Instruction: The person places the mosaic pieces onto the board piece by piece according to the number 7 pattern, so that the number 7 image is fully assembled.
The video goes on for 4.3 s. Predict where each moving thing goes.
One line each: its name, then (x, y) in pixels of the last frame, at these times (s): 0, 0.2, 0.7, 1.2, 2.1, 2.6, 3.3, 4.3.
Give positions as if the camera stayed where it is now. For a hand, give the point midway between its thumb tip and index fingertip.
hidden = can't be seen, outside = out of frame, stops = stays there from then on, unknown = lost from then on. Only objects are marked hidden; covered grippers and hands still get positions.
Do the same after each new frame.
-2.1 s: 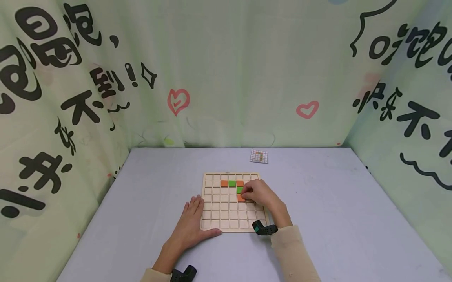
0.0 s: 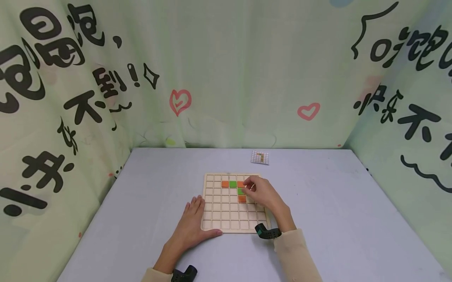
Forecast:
right hand: (248, 186) (251, 186) (258, 188) (267, 190) (276, 200) (279, 204) (282, 207) (279, 208)

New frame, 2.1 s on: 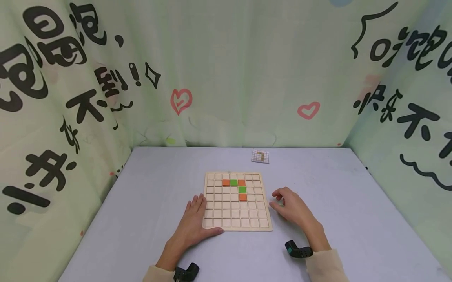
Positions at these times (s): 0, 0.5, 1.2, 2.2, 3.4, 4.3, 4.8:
green square mosaic tile: hidden (282, 207) (280, 208) (277, 207) (254, 198) (244, 204) (243, 205)
right hand: (277, 198) (280, 203) (282, 206) (279, 207) (259, 197) (250, 202) (249, 202)

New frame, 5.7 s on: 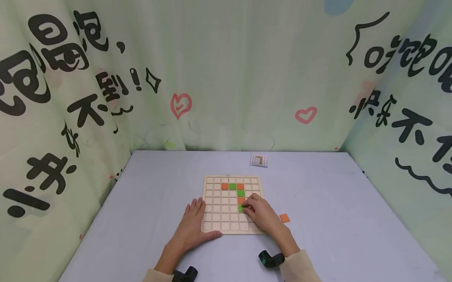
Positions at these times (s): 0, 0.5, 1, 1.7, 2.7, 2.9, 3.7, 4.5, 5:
orange square mosaic tile: (285, 218) (285, 218) (285, 218) (285, 218) (285, 218) (285, 218) (283, 218) (276, 209) (264, 202)
right hand: (248, 207) (248, 207) (253, 205) (264, 206) (280, 210) (281, 212) (286, 217) (279, 209) (268, 202)

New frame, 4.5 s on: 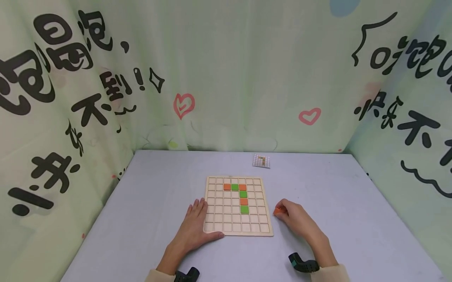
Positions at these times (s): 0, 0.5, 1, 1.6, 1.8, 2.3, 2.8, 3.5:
orange square mosaic tile: (278, 211) (266, 203) (254, 204) (248, 212) (246, 215) stops
right hand: (281, 211) (270, 203) (259, 203) (252, 210) (251, 212) stops

